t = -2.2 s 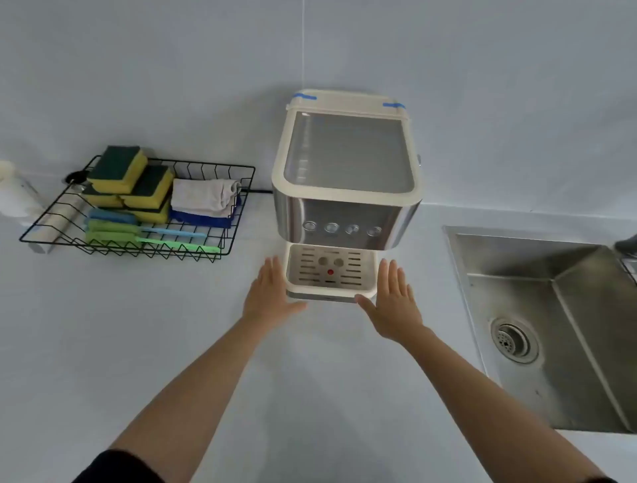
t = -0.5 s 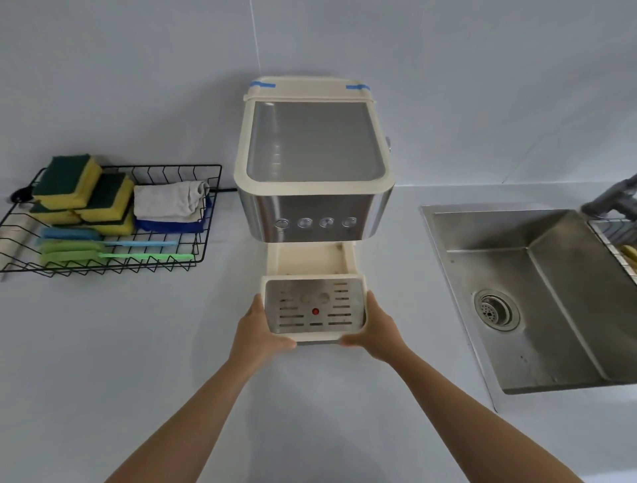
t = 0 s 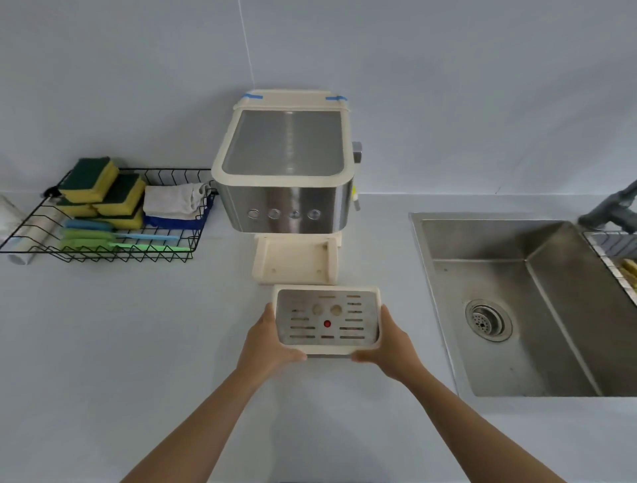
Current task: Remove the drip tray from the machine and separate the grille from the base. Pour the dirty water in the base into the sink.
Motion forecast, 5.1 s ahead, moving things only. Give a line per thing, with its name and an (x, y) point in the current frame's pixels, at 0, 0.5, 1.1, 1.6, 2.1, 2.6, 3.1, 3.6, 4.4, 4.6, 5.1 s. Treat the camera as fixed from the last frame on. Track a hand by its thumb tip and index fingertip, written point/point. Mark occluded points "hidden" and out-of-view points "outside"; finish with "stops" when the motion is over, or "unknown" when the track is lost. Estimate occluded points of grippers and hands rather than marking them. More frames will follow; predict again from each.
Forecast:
cream drip tray base with red float: (326, 322) (414, 345) (422, 341) (426, 342) (426, 342) (403, 350) (390, 357) (390, 357) (390, 357) (390, 357) (395, 353)
slotted metal grille: (326, 318) (415, 341) (423, 337) (427, 335) (425, 335) (413, 341) (406, 336) (403, 270) (404, 279) (409, 276) (409, 276)
left hand: (309, 359)/(288, 319) (404, 384)/(371, 335) (414, 377)/(364, 314) (432, 365)/(416, 321) (434, 366)/(413, 328) (419, 375)/(399, 336) (407, 367)/(395, 333) (404, 294)/(394, 269) (383, 288)/(375, 272) (348, 309)/(334, 293) (363, 343)/(361, 342)
right hand: (348, 356)/(363, 317) (442, 383)/(448, 338) (451, 382)/(456, 334) (438, 349)/(431, 317) (435, 360)/(423, 330) (424, 373)/(413, 336) (415, 367)/(409, 330) (413, 294)/(408, 267) (421, 285)/(422, 255) (445, 291)/(450, 278) (460, 337)/(443, 318)

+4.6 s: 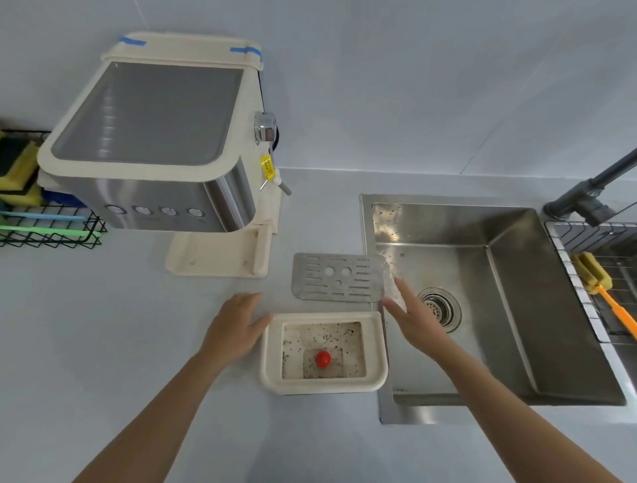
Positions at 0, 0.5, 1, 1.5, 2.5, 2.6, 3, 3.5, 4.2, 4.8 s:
cream drip tray base with red float: (323, 353) (329, 350) (408, 324) (457, 318) (426, 290) (429, 290) (432, 299) (438, 298) (460, 287) (474, 275)
left hand: (268, 311)/(259, 290) (280, 350)/(282, 346) (376, 335)/(371, 313) (454, 316)/(436, 295) (496, 219)/(487, 232) (505, 221)/(505, 228) (518, 227)/(501, 231) (525, 233)/(516, 237) (459, 289)/(439, 287) (472, 277)/(471, 276)
right hand: (374, 295)/(388, 275) (386, 345)/(374, 321) (496, 316)/(473, 296) (554, 323)/(529, 306) (469, 348)/(448, 332) (466, 349)/(443, 337) (467, 364)/(445, 348) (469, 360)/(448, 353) (563, 291)/(539, 272) (620, 244)/(603, 243)

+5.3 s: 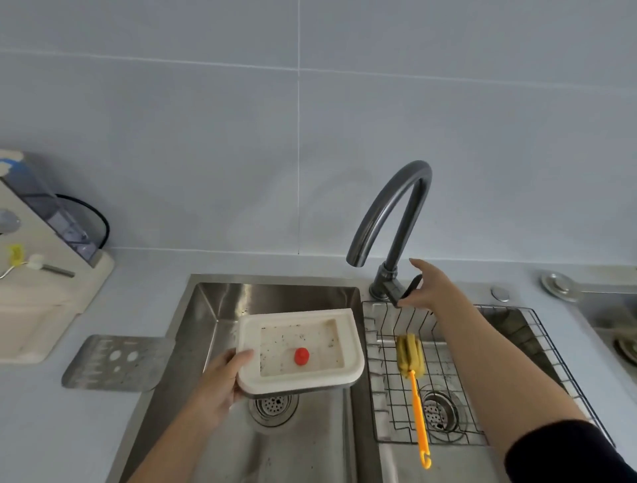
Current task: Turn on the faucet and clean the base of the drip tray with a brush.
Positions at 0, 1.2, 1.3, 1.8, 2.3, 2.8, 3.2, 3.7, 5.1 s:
cream drip tray base with red float: (300, 352) (309, 347) (310, 348) (310, 342) (311, 339) (304, 355) (304, 355) (344, 339) (340, 311)
yellow sponge brush with orange handle: (412, 373) (412, 373) (412, 373) (412, 373) (418, 371) (372, 360) (381, 346) (378, 344) (341, 329)
left hand: (253, 352)/(255, 351) (264, 344)/(267, 343) (265, 344)/(268, 342) (265, 340)/(268, 338) (266, 339)/(269, 333) (258, 350)/(262, 345) (259, 351)/(263, 347) (296, 335)/(303, 331) (292, 302)/(299, 290)
right hand: (408, 277)/(413, 275) (412, 290)/(411, 293) (410, 289)/(409, 291) (412, 340)/(420, 328) (433, 406)/(431, 410) (403, 438)/(393, 402) (405, 407)/(396, 373) (412, 441)/(397, 382) (402, 417)/(374, 371)

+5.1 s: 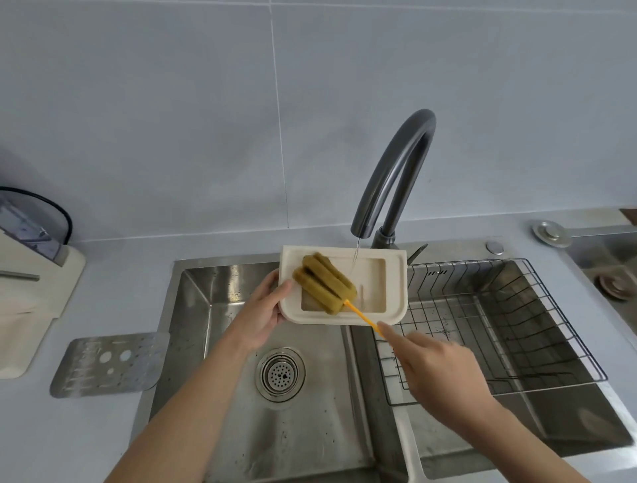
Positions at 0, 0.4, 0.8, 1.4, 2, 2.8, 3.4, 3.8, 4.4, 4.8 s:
cream drip tray base with red float: (343, 285) (318, 298) (296, 282) (300, 290) (325, 284) (297, 284) (305, 279) (339, 275) (367, 278) (373, 270)
yellow sponge brush with orange handle: (346, 303) (342, 326) (314, 321) (367, 305) (378, 283) (369, 322) (384, 306) (399, 289) (365, 304) (398, 281)
left hand: (291, 281)/(297, 268) (274, 293)/(272, 271) (264, 272)/(258, 248) (279, 266)/(270, 255) (286, 260)/(289, 250) (258, 290)/(250, 274) (267, 297)/(259, 284) (296, 292)/(299, 272) (318, 280)/(322, 266) (320, 272)/(327, 260)
right hand: (419, 384)/(386, 342) (440, 383)/(388, 346) (387, 374)/(350, 335) (416, 354)/(397, 318) (433, 322)/(410, 303) (426, 334)/(406, 336) (432, 329)/(407, 305) (457, 330)/(428, 299) (456, 385)/(417, 349) (474, 376)/(435, 324)

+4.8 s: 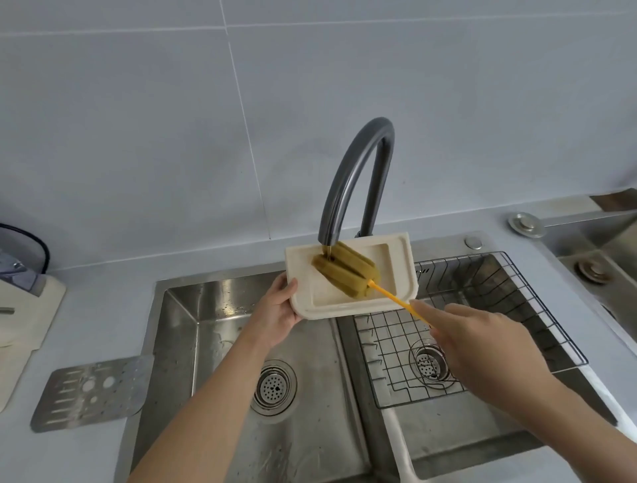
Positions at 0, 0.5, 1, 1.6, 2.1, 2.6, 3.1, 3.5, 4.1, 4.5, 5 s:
cream drip tray base with red float: (351, 275) (377, 268) (361, 273) (285, 288) (267, 290) (252, 288) (212, 296) (205, 312) (287, 314) (299, 301) (294, 300)
yellow sponge brush with orange handle: (371, 284) (368, 319) (367, 313) (347, 324) (339, 298) (332, 319) (366, 358) (373, 358) (403, 326) (390, 329) (387, 331)
left hand: (299, 281)/(306, 269) (317, 269)/(329, 264) (313, 276)/(314, 262) (237, 308)/(242, 285) (216, 315)/(221, 292) (204, 312)/(203, 284) (192, 306)/(171, 282) (188, 323)/(162, 295) (243, 320)/(243, 319) (249, 306)/(252, 307) (239, 304)/(248, 303)
right hand: (450, 371)/(409, 323) (452, 397)/(412, 365) (457, 399)/(410, 358) (443, 407)/(396, 359) (409, 377)/(380, 336) (388, 337)/(363, 316) (406, 391)/(386, 369) (412, 397)/(396, 379) (426, 356)/(417, 354) (402, 356)/(407, 345) (385, 230)/(391, 240)

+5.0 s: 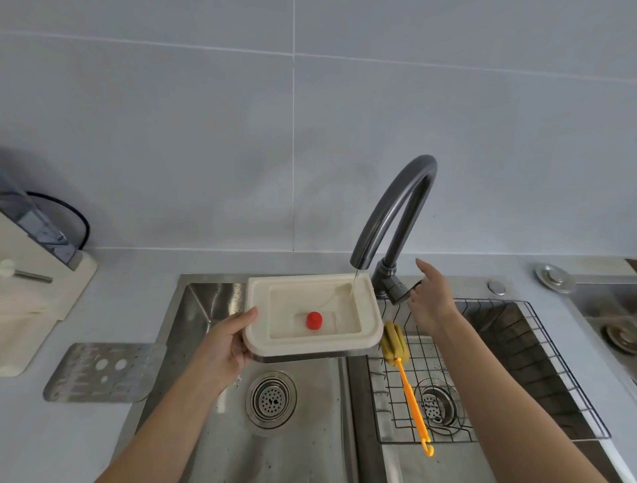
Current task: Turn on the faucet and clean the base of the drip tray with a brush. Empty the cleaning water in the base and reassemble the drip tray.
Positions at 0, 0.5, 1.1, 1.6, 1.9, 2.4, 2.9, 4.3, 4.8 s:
cream drip tray base with red float: (313, 316) (315, 317) (269, 336) (223, 380) (232, 398) (246, 388) (245, 426) (177, 410) (36, 455)
left hand: (260, 311)/(268, 311) (262, 312)/(269, 311) (214, 319)/(224, 322) (223, 317)/(191, 332) (247, 326)/(222, 334) (260, 321)/(238, 333) (240, 357)/(224, 372) (92, 413)/(110, 426) outside
right hand: (412, 262)/(415, 272) (408, 241)/(414, 260) (323, 359)/(329, 323) (251, 431)/(238, 426) (229, 468)/(216, 467) (253, 454)/(234, 458) outside/(255, 482) (244, 417)/(238, 370) outside/(118, 418)

